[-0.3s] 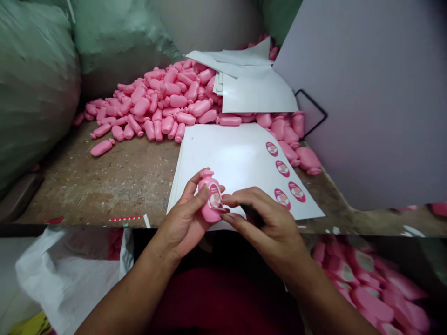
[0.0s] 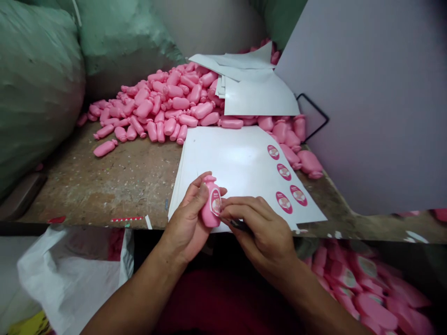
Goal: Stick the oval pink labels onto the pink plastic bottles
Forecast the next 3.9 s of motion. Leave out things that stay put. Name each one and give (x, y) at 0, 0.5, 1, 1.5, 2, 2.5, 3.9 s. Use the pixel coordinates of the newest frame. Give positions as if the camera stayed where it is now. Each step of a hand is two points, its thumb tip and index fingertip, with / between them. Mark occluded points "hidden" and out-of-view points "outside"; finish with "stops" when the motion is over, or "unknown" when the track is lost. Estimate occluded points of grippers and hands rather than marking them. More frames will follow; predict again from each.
pink plastic bottle: (210, 202) (195, 196) (196, 190) (202, 202) (210, 205) (211, 205) (213, 199)
oval pink label: (216, 202) (223, 197) (223, 200) (237, 205) (218, 210) (216, 208) (219, 199)
small black knife: (239, 224) (250, 225) (284, 204) (266, 198) (244, 200) (241, 198) (242, 192)
left hand: (210, 181)/(211, 175) (219, 193)/(199, 174) (223, 191)/(201, 169) (207, 179)/(203, 180) (193, 179)/(216, 182) (194, 177)/(216, 181) (220, 193)/(219, 179)
right hand: (233, 214)/(220, 217) (253, 205)/(230, 208) (250, 198)/(246, 203) (241, 197)/(246, 209) (222, 202)/(228, 212) (220, 200)/(222, 209) (220, 194)/(221, 199)

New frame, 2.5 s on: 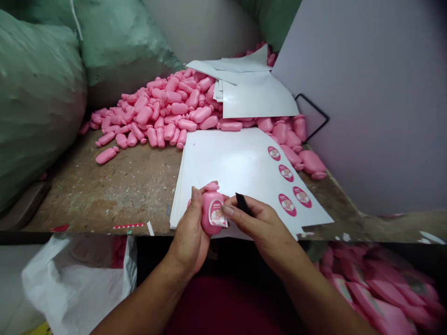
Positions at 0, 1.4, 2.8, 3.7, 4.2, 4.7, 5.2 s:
pink plastic bottle: (212, 210) (214, 205) (218, 211) (208, 208) (203, 201) stops
oval pink label: (217, 214) (220, 204) (220, 216) (208, 209) (203, 201) (205, 199) (205, 198)
small black knife: (242, 203) (243, 197) (245, 193) (234, 199) (233, 225) stops
left hand: (194, 183)/(216, 186) (221, 198)/(220, 184) (232, 239)/(223, 190) (202, 193)/(212, 189) (195, 187)/(204, 183) stops
right hand: (221, 206)/(224, 214) (221, 199)/(223, 204) (221, 197)/(225, 197) (211, 208)/(216, 189) (224, 225)/(215, 219) (220, 224)/(211, 220) (219, 220)/(207, 213)

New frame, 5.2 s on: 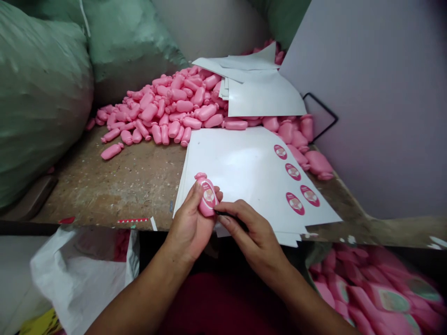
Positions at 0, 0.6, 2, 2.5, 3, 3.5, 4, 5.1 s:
pink plastic bottle: (205, 195) (215, 206) (211, 195) (215, 207) (218, 211) (223, 214) (227, 211) (225, 206)
oval pink label: (209, 195) (220, 209) (214, 196) (218, 210) (221, 215) (226, 218) (231, 216) (227, 214)
small black knife: (236, 220) (249, 202) (240, 212) (253, 200) (255, 202) (253, 204) (266, 206) (262, 212)
left hand: (200, 182)/(206, 179) (210, 187)/(222, 184) (196, 181)/(212, 172) (210, 184)/(221, 182) (215, 190)/(229, 189) (223, 192)/(234, 197) (224, 190)/(236, 188) (219, 183)/(229, 182)
right hand: (223, 217)/(211, 209) (225, 201)/(223, 196) (214, 221)/(223, 213) (238, 196)/(230, 196) (237, 197)/(231, 202) (233, 199)/(239, 204) (244, 204)/(239, 199) (241, 211)/(236, 207)

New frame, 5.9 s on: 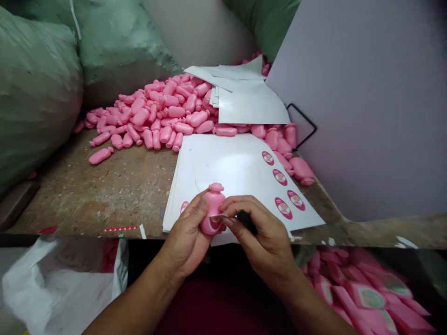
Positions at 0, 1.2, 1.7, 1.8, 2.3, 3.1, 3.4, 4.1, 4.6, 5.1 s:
pink plastic bottle: (212, 210) (187, 201) (201, 203) (195, 200) (197, 204) (201, 201) (202, 204) (192, 200) stops
oval pink label: (215, 222) (226, 212) (220, 214) (215, 212) (219, 215) (220, 206) (224, 212) (226, 220) (216, 216) (217, 216)
small black knife: (245, 220) (249, 210) (242, 218) (239, 222) (277, 211) (250, 217) (248, 221) (255, 214) (241, 216) (246, 213)
left hand: (209, 192)/(218, 189) (199, 194)/(191, 179) (224, 212)/(209, 186) (216, 208)/(202, 184) (222, 210)/(205, 190) (224, 210)/(203, 184) (225, 207)/(205, 182) (210, 198)/(192, 174) (213, 207)/(193, 183) (214, 202)/(198, 181)
right hand: (224, 215)/(224, 220) (226, 210)/(232, 211) (220, 226)/(218, 209) (219, 233)/(214, 205) (243, 204)/(241, 202) (225, 217)/(224, 209) (227, 220)/(231, 204) (227, 212)/(231, 221) (215, 215)/(217, 215) (220, 208)/(223, 217)

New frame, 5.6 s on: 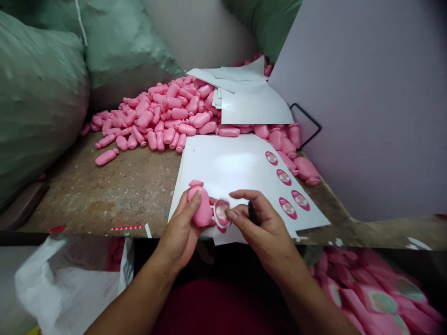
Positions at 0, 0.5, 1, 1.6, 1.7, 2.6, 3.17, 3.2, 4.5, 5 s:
pink plastic bottle: (200, 205) (193, 204) (193, 199) (208, 209) stops
small black knife: (253, 213) (243, 213) (245, 209) (243, 208) (243, 208) (237, 207) stops
left hand: (200, 188)/(203, 186) (214, 207)/(198, 185) (212, 198)/(196, 183) (191, 187)/(211, 187) (191, 187)/(212, 187) (201, 191)/(211, 188) (201, 191)/(213, 188) (201, 191)/(213, 188) (213, 201)/(213, 188) (204, 193)/(214, 188)
right hand: (225, 207)/(229, 200) (216, 210)/(222, 207) (220, 205)/(224, 211) (217, 204)/(223, 200) (218, 203)/(222, 199) (215, 202)/(221, 211) stops

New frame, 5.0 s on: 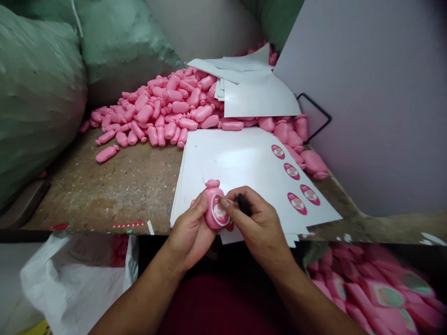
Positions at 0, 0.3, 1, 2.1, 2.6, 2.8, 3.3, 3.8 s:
pink plastic bottle: (214, 206) (214, 205) (212, 204) (212, 203) (208, 200) (205, 201) (204, 198) (208, 198)
oval pink label: (220, 210) (220, 210) (219, 210) (219, 209) (214, 207) (210, 203) (210, 202) (210, 199)
small black knife: (243, 204) (243, 204) (243, 206) (241, 204) (237, 205) (234, 202) (230, 202) (252, 206)
left hand: (209, 190)/(219, 184) (208, 190)/(216, 183) (205, 190)/(214, 181) (221, 202)/(215, 184) (215, 199)/(210, 184) (213, 197)/(209, 185) (213, 193)/(207, 179) (215, 194)/(211, 182)
right hand: (220, 199)/(226, 208) (220, 198)/(226, 208) (219, 200)/(222, 207) (218, 197)/(223, 205) (216, 199)/(217, 200) (213, 206)/(217, 186) (212, 205)/(216, 191) (228, 208)/(226, 188)

